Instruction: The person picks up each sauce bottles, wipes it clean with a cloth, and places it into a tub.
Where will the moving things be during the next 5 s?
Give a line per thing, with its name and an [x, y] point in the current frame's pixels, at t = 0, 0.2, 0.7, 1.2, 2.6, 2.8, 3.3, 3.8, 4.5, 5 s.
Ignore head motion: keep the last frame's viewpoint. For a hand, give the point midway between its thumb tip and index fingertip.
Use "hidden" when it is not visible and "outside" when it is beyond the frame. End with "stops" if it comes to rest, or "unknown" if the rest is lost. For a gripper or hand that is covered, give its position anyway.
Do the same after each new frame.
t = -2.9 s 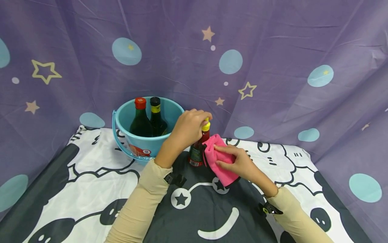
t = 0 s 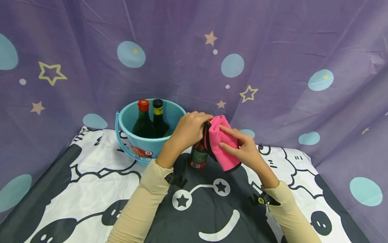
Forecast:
pink cloth with black edge: [222, 143] [223, 144] [221, 147] [221, 153] [220, 165] [220, 165] [220, 167] [220, 167] [218, 173] [218, 177]
right hand: [216, 137] [215, 138] [214, 142] [212, 149] [210, 161] [210, 162] [209, 163] [209, 164] [207, 170] [207, 174]

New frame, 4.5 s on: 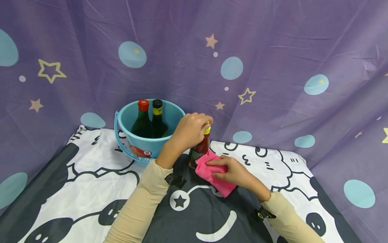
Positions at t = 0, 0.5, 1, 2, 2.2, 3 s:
pink cloth with black edge: [216, 173] [216, 177] [229, 165] [240, 144] [241, 144] [243, 143]
right hand: [205, 171] [205, 174] [220, 161] [236, 136] stops

